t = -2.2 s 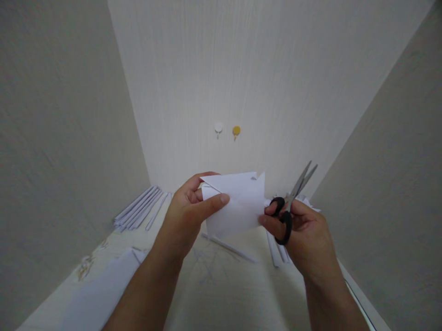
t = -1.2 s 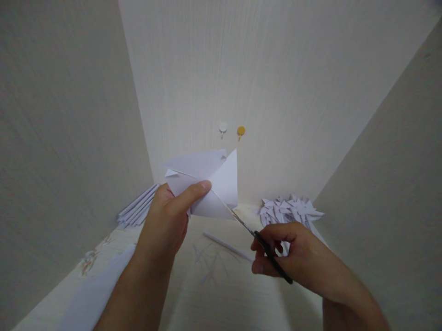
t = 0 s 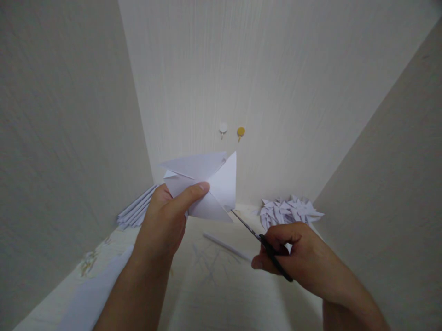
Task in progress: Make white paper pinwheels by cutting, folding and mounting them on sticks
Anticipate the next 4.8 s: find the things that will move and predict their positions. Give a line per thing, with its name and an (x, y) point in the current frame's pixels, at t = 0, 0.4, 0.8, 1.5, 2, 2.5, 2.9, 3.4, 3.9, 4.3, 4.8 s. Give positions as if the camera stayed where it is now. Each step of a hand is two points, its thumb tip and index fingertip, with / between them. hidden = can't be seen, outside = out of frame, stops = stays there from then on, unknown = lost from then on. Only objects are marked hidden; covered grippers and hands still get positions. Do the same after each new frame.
white paper square with diagonal cuts: (206, 186) (206, 185) (200, 178) (207, 307) hidden hidden hidden hidden hidden hidden hidden
black-handled scissors: (260, 238) (260, 238) (255, 233) outside hidden outside outside hidden hidden hidden hidden
left hand: (210, 183)/(211, 180) (210, 182)/(211, 180) (204, 179)/(204, 180) (209, 324)/(204, 286) unknown
right hand: (248, 261)/(276, 267) (247, 260)/(275, 267) (246, 256)/(257, 257) outside unknown

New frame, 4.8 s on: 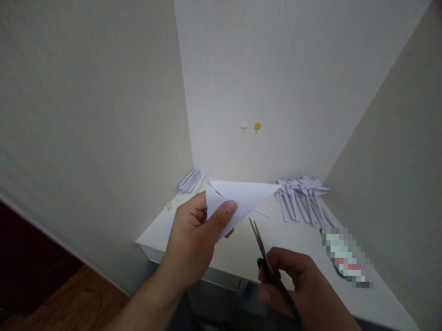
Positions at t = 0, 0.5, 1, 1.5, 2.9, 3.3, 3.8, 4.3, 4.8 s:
white paper square with diagonal cuts: (235, 200) (235, 197) (234, 199) (236, 193) (254, 197) (255, 201) (245, 194) (224, 201) (225, 201)
black-handled scissors: (265, 260) (261, 258) (262, 263) (266, 261) (282, 268) (282, 268) (275, 267) (271, 241) (268, 240)
left hand: (239, 200)/(234, 216) (237, 203)/(236, 209) (237, 205)/(235, 215) (244, 207)/(237, 219) (260, 214)/(250, 233) (258, 219)/(251, 236) (248, 211)/(238, 224) (227, 213)/(223, 215) (230, 210)/(229, 214)
right hand: (255, 289)/(267, 285) (249, 286)/(269, 285) (249, 288)/(269, 289) (252, 283)/(277, 286) (265, 316)/(293, 299) (267, 314)/(293, 299) (262, 294)/(281, 287) (272, 249)/(277, 250) (273, 249)/(277, 249)

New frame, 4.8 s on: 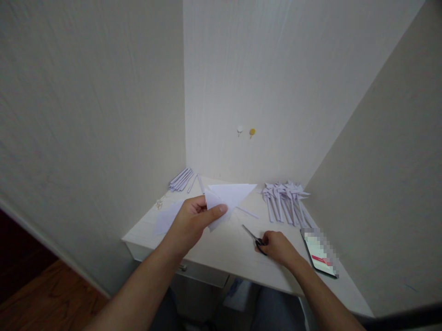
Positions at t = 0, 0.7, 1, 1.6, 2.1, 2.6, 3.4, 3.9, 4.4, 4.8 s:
white paper square with diagonal cuts: (225, 199) (230, 198) (238, 201) (240, 209) (228, 209) (231, 220) (235, 229) (227, 246) (196, 239) (182, 231)
left hand: (230, 206)/(228, 211) (234, 206)/(234, 208) (242, 211)/(241, 216) (245, 219)/(244, 222) (233, 218)/(229, 223) (232, 229)/(230, 227) (226, 223)/(230, 226) (231, 246)/(227, 247) (199, 236)/(196, 237) (185, 226)/(183, 228)
right hand: (260, 246)/(263, 247) (250, 215)/(248, 217) (243, 216)/(245, 216) (245, 224)/(246, 225) (249, 215)/(252, 208) (242, 224)/(244, 216) (241, 234)/(244, 225) (234, 245)/(233, 237) (228, 220)/(228, 218) (199, 202)/(200, 199)

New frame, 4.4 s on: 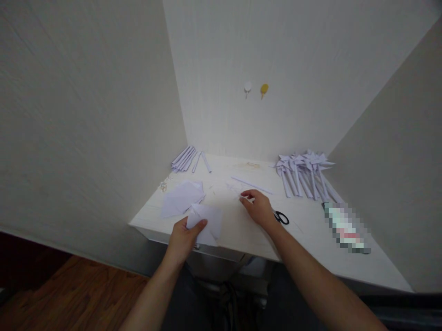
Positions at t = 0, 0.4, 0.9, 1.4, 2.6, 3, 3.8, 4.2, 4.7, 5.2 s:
white paper square with diagonal cuts: (205, 223) (189, 215) (198, 210) (234, 161) (280, 151) (273, 154) (276, 160) (277, 161) (276, 160) (278, 157)
small thin pin: hidden hidden (224, 181) (276, 147) hidden hidden hidden hidden (287, 135) (287, 131)
left hand: (208, 220)/(205, 220) (191, 211)/(189, 212) (200, 204)/(198, 203) (236, 153)/(231, 155) (283, 137)/(283, 139) (277, 133)/(276, 139) (279, 138)/(280, 140) (280, 138)/(280, 141) (282, 131)/(275, 135) (284, 129)/(278, 134)
right hand: (240, 200)/(239, 197) (205, 183)/(206, 178) (226, 179)/(225, 179) (279, 139)/(283, 132) (286, 136)/(283, 138) (303, 129)/(295, 122) (285, 139)/(283, 143) (284, 140)/(281, 144) (287, 135)/(284, 133) (286, 132)/(289, 129)

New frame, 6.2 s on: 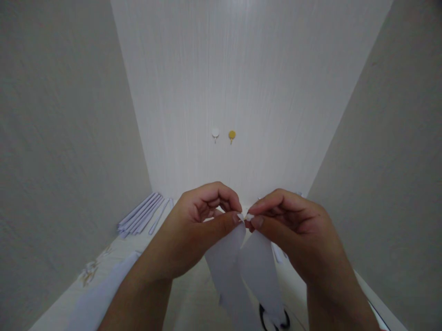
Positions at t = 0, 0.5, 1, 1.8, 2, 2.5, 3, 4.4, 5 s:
white paper square with diagonal cuts: (243, 264) (243, 250) (239, 244) (235, 216) (233, 224) (233, 227) (236, 227) (238, 257) (240, 265)
small thin pin: (247, 218) (248, 214) (246, 214) (260, 201) (255, 205) (251, 210) (248, 211) (246, 205) (252, 215)
left hand: (246, 216)/(240, 213) (241, 215)/(245, 214) (243, 216)/(249, 213) (227, 196)/(223, 186) (228, 191)/(221, 181) (230, 193)/(224, 181) (230, 194)/(235, 191) (239, 202)/(240, 207) (245, 207)/(247, 212)
right hand: (248, 219)/(251, 217) (249, 213)/(254, 213) (248, 214)/(249, 212) (260, 202)/(266, 201) (257, 206)/(261, 205) (256, 211)/(257, 210) (255, 215)/(255, 211) (250, 212)/(254, 210) (255, 215)/(258, 215)

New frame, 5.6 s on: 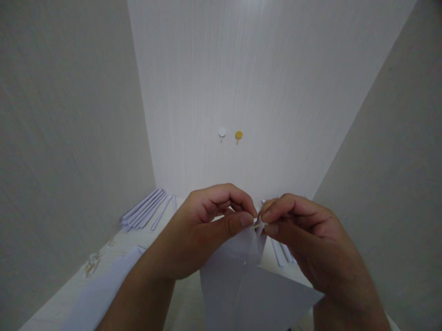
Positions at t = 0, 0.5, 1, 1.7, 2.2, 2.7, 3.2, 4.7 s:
white paper square with diagonal cuts: (247, 274) (244, 268) (237, 238) (231, 210) (235, 220) (234, 236) (235, 238) (222, 258)
small thin pin: (257, 225) (252, 218) (247, 217) (252, 212) (255, 212) (252, 213) (256, 214) (244, 236)
left hand: (258, 216)/(256, 219) (250, 219)/(253, 219) (241, 215)/(253, 217) (236, 202)/(232, 174) (226, 196)/(238, 200) (242, 208)/(249, 213) (245, 209)/(250, 219) (247, 216)/(247, 229)
right hand: (262, 223)/(267, 220) (257, 217)/(262, 215) (254, 217)/(255, 209) (255, 215)/(255, 213) (256, 213)/(257, 211) (256, 213)/(257, 211) (255, 216)/(259, 214) (248, 230)/(246, 235)

